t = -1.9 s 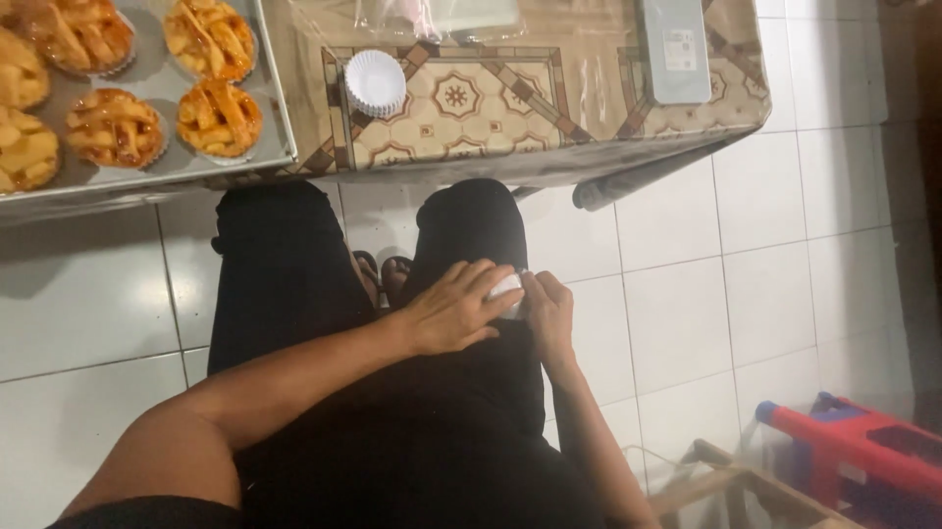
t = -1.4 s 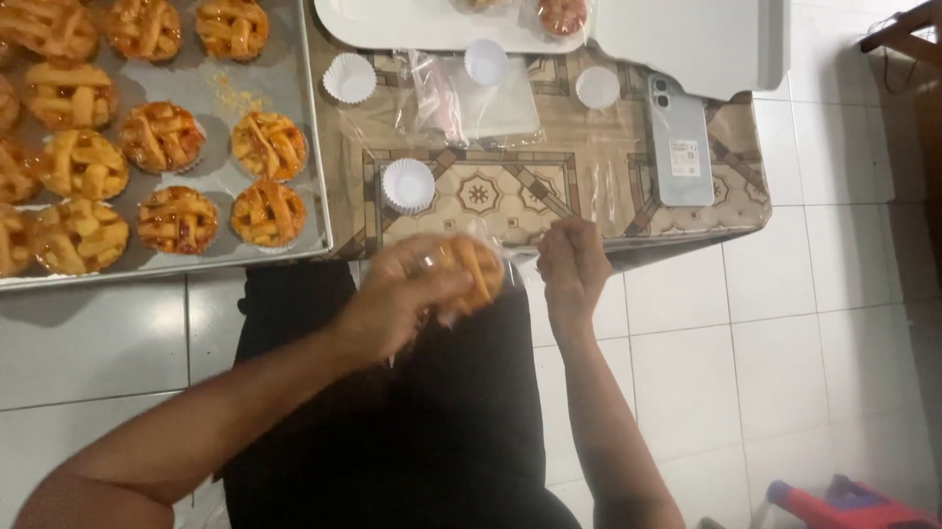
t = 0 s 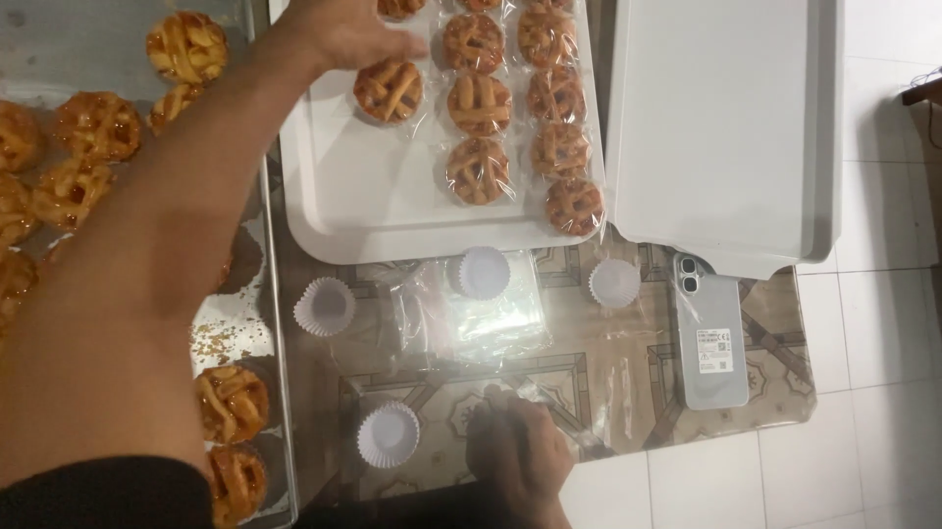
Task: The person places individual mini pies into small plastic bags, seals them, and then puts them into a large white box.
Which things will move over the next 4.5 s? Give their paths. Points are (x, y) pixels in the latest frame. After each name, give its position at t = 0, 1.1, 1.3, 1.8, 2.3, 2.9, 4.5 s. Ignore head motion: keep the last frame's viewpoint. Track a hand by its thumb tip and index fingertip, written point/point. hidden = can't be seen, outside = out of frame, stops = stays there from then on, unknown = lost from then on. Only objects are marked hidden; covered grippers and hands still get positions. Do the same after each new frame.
left hand: (428, 49)/(379, 1) (436, 266)/(439, 117) (501, 338)/(493, 200) outside/(747, 469) outside/(525, 512) outside unknown
right hand: (497, 404)/(489, 416) (733, 384)/(754, 359) (740, 373)/(762, 323) outside/(744, 447) (606, 466)/(596, 458) (450, 440)/(440, 433) (425, 325)/(449, 324)

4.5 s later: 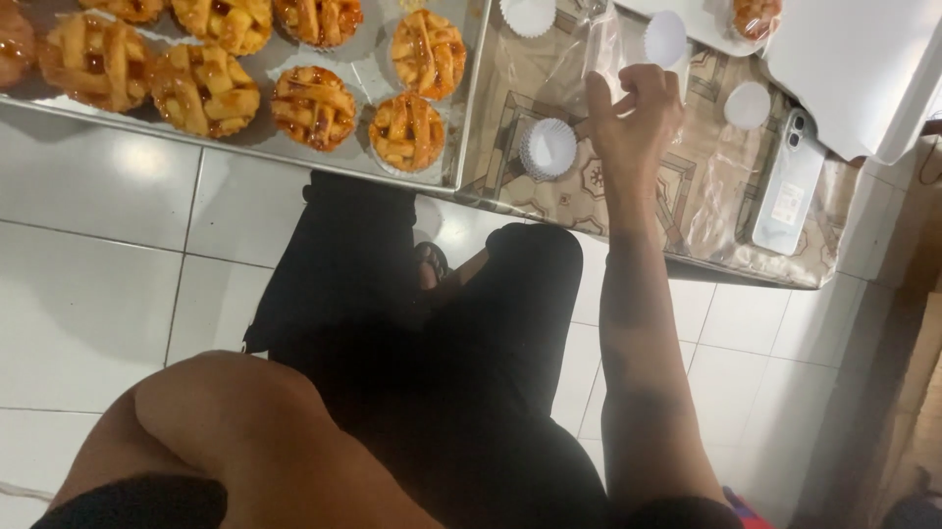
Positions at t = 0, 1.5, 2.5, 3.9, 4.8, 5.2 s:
small clear plastic bag: hidden hidden (613, 154) (660, 274) (540, 256) (489, 249)
right hand: (599, 80)/(617, 89) (649, 108)/(665, 93) (658, 183)/(650, 165) (663, 298)/(651, 301) (610, 266)/(567, 242) (549, 256)/(506, 214)

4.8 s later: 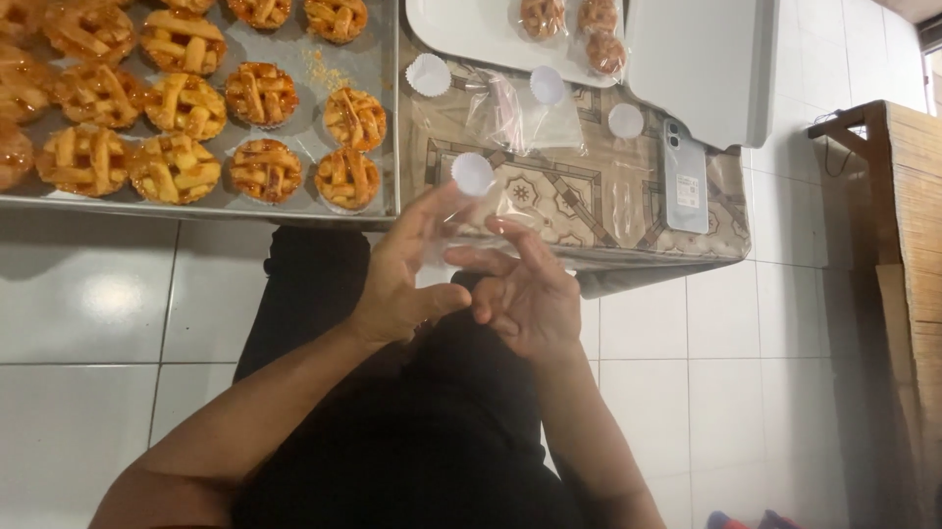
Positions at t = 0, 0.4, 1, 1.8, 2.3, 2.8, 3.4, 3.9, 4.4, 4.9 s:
mini lattice pie: (355, 118) (355, 118) (355, 118) (341, 116) (331, 110) (514, 154) (559, 203) stops
small clear plastic bag: (468, 235) (431, 249) (299, 223) (151, 178) (147, 172) (214, 183) (386, 229) (494, 286) (488, 253) (502, 268)
left hand: (471, 302)/(451, 183) (418, 236)/(422, 237) (315, 221)/(322, 236) (153, 199)/(156, 224) (148, 196)/(149, 222) (215, 205)/(220, 222) (376, 219)/(377, 241) (479, 266)/(472, 275) (470, 228)/(465, 245) (490, 253)/(483, 267)
right hand: (531, 237)/(492, 227) (483, 244)/(444, 224) (383, 268)/(353, 192) (336, 144)/(354, 120) (345, 134)/(348, 122) (515, 158)/(512, 125) (535, 223)/(579, 171) (588, 211)/(596, 174) (563, 285)/(554, 270) (540, 277)/(532, 253)

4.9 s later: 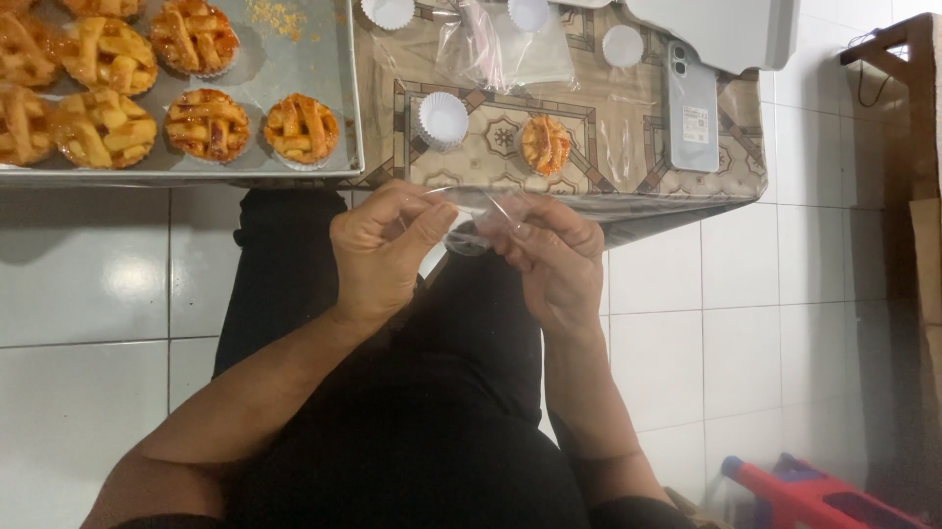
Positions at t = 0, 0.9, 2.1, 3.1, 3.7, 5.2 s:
small clear plastic bag: (468, 217) (443, 193) (454, 235) (446, 224) (436, 212) (427, 210)
left hand: (453, 201)/(446, 217) (427, 185)/(428, 203) (422, 177)/(418, 233) (440, 180)/(431, 232) (415, 155)/(413, 206) (434, 178)/(430, 233)
right hand: (512, 225)/(503, 198) (494, 251)/(479, 209) (510, 227)/(504, 206) (494, 220)/(479, 219) (477, 241)/(475, 230) (476, 239)/(457, 225)

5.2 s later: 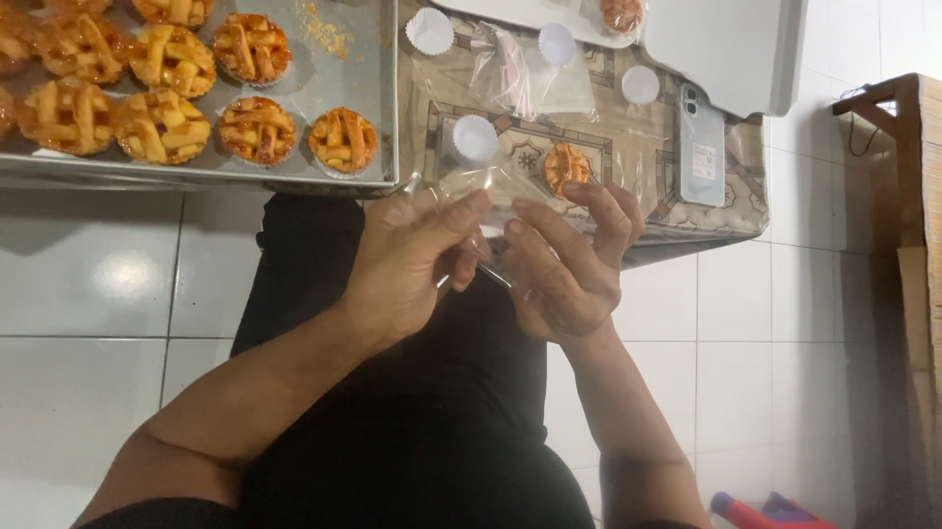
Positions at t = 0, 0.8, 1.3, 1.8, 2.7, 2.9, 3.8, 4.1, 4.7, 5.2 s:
small clear plastic bag: (471, 220) (506, 174) (510, 176) (491, 179) (495, 186) (496, 190) (470, 217) (482, 215) (512, 200) (506, 176)
left hand: (481, 191)/(471, 242) (490, 206)/(479, 204) (502, 211)/(485, 220) (489, 199)/(472, 210) (487, 200)/(478, 204) (500, 202)/(484, 210) (457, 155)/(444, 158) (494, 179)/(476, 111) (524, 150)/(504, 121) (532, 111)/(505, 93)
right hand: (514, 250)/(497, 236) (554, 215)/(542, 203) (548, 233)/(556, 205) (551, 233)/(553, 211) (556, 221)/(563, 211) (555, 224)/(561, 210) (481, 262)/(469, 254) (487, 263)/(471, 253) (503, 263)/(503, 256) (602, 182)/(604, 170)

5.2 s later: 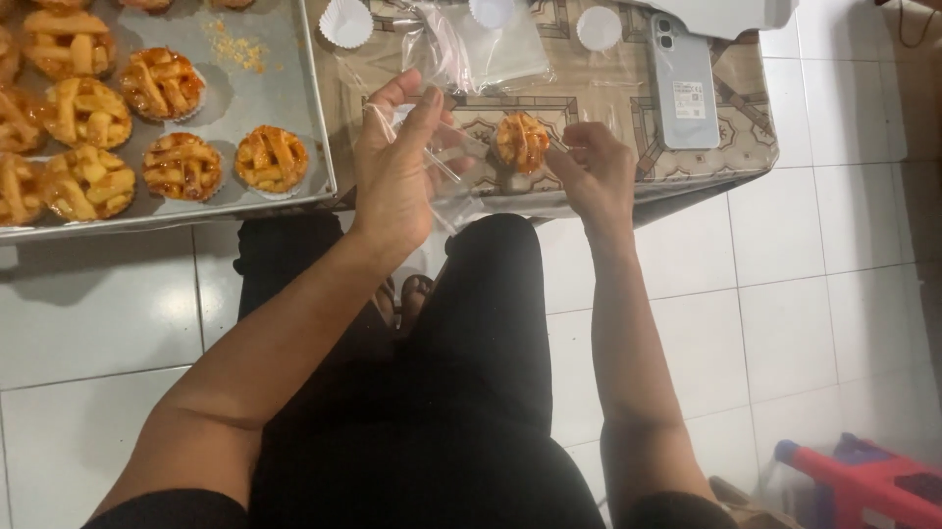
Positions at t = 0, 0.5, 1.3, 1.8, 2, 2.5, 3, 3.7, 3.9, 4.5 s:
mini lattice pie: (521, 141) (515, 136) (563, 183) (590, 294) (589, 300) (574, 305) (562, 309) (537, 303) (524, 303) (528, 303)
small clear plastic bag: (434, 169) (481, 188) (503, 229) (517, 274) (521, 277) (521, 282) (524, 286) (498, 294) (489, 296) (514, 302)
left hand: (438, 94)/(419, 78) (487, 115)/(468, 115) (513, 147)/(504, 165) (523, 207)/(502, 229) (530, 213)/(504, 233) (527, 217)/(501, 245) (523, 213)/(500, 245) (507, 275)/(481, 295) (494, 277)/(464, 296) (509, 312)/(497, 271)
right hand: (551, 153)/(557, 138) (516, 146)/(521, 139) (563, 182)/(570, 158) (592, 306)/(611, 272) (584, 317)/(610, 282) (562, 318)/(593, 288) (551, 320)/(585, 294) (535, 302)/(545, 281) (523, 303)/(530, 282) (528, 301)/(532, 280)

